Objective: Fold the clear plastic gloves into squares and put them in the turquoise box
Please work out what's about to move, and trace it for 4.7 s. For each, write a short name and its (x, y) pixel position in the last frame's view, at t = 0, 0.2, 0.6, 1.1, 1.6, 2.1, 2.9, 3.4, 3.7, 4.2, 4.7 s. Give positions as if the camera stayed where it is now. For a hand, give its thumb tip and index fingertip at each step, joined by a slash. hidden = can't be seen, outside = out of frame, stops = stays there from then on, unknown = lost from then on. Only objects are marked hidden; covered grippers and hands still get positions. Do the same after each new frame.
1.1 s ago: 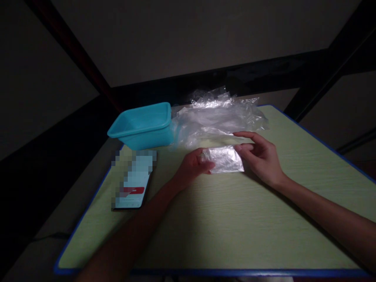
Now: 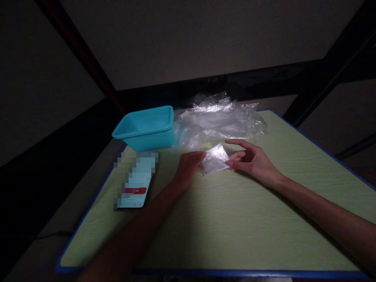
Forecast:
clear plastic glove: (216, 159) (216, 158) (217, 159) (215, 158) (228, 166) (225, 168) (221, 167) stops
left hand: (209, 154)/(208, 158) (209, 154)/(208, 157) (210, 154)/(208, 159) (209, 153)/(208, 158) (221, 171)/(220, 175) (218, 159)/(216, 167) (214, 156)/(213, 163) (213, 155)/(212, 162) (208, 149)/(208, 160) (212, 153)/(210, 161) (211, 152)/(210, 161)
right hand: (225, 163)/(224, 144) (226, 161)/(225, 142) (227, 160)/(228, 141) (227, 162)/(224, 144) (234, 151)/(233, 136) (229, 157)/(229, 139) (224, 170)/(217, 160) (224, 169)/(216, 158) (225, 168)/(217, 158) (223, 168)/(215, 160) (222, 168)/(215, 161)

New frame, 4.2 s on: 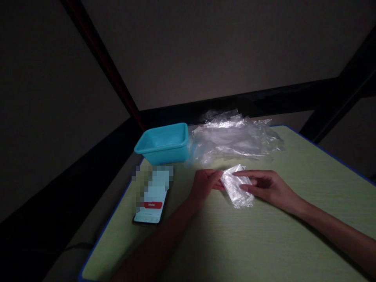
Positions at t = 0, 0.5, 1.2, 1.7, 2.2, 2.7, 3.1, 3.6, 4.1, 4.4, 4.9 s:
clear plastic glove: (237, 186) (237, 187) (236, 187) (236, 188) (236, 188) (235, 178) (201, 139) (162, 147) (163, 152) stops
left hand: (227, 171)/(225, 178) (227, 170)/(225, 179) (174, 153)/(170, 149) (176, 152)/(170, 150) (174, 151)/(172, 156) (173, 153)/(175, 161) (172, 156)/(177, 164) stops
right hand: (240, 188)/(230, 178) (239, 188)/(230, 179) (237, 188)/(229, 178) (238, 187)/(229, 179) (237, 187)/(229, 178) (236, 177)/(231, 171) (202, 134)/(198, 124) (161, 143)/(154, 134) (156, 154)/(156, 152) stops

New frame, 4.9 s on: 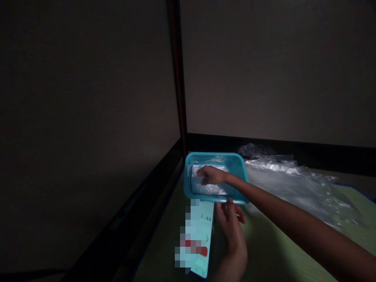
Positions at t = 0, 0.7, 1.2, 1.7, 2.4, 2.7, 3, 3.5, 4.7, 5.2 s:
right hand: (197, 183)/(195, 178) (206, 188)/(203, 194) (202, 188)/(201, 187) (200, 178)/(198, 174) (199, 176)/(198, 171) (199, 183)/(196, 179) (199, 186)/(196, 183) (198, 187)/(196, 184) (232, 172)/(223, 172) (309, 219)/(296, 221)

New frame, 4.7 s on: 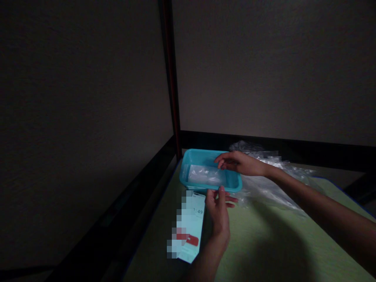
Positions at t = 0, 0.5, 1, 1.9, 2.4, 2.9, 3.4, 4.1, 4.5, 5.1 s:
turquoise plastic box: (210, 172) (205, 171) (199, 170) stops
clear plastic glove: hidden hidden hidden hidden hidden (278, 194) (273, 199) (279, 224) (296, 262) (282, 236)
left hand: (223, 184)/(223, 193) (224, 185)/(220, 192) (224, 182)/(216, 188) (241, 193)/(234, 194) (262, 208)/(255, 202) (266, 216)/(259, 203) (260, 220)/(257, 204) (268, 223)/(262, 224) (277, 226)/(277, 232) (262, 217)/(275, 224)
right hand: (222, 167)/(214, 167) (287, 206)/(277, 209) (295, 232)/(282, 231) (294, 229)/(281, 225) (284, 223)/(270, 201) (282, 230)/(264, 216) (284, 233)/(269, 224) (292, 225)/(274, 209) (290, 223)/(275, 204) (295, 214)/(287, 214)

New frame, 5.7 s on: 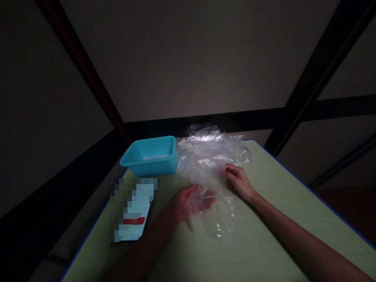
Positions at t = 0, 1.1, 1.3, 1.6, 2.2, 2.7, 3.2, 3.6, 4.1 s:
clear plastic glove: (210, 202) (218, 219) (220, 229) (220, 226) (216, 222) (213, 211) (214, 212) (221, 213) (228, 218)
left hand: (201, 184)/(208, 191) (207, 201)/(211, 197) (213, 205)/(208, 199) unknown
right hand: (220, 172)/(220, 173) (236, 193)/(240, 197) (237, 198)/(237, 200) (238, 199)/(238, 200) (240, 193)/(238, 192) (236, 183)/(236, 179) (236, 196)/(231, 175) (240, 192)/(237, 173) (239, 191)/(236, 173)

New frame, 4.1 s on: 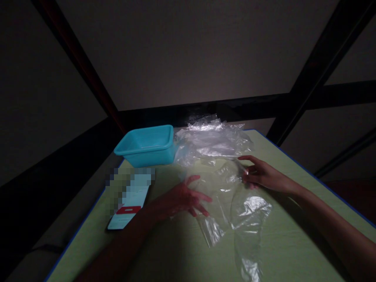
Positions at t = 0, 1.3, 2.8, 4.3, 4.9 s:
clear plastic glove: (228, 205) (233, 209) (234, 218) (225, 221) (225, 224)
left hand: (200, 202)/(203, 176) (183, 275)/outside outside (209, 207)/(207, 183) (211, 211)/(200, 182)
right hand: (240, 179)/(237, 161) (243, 175)/(239, 161) (245, 177)/(238, 164) (218, 208)/(211, 178) (222, 211)/(214, 176)

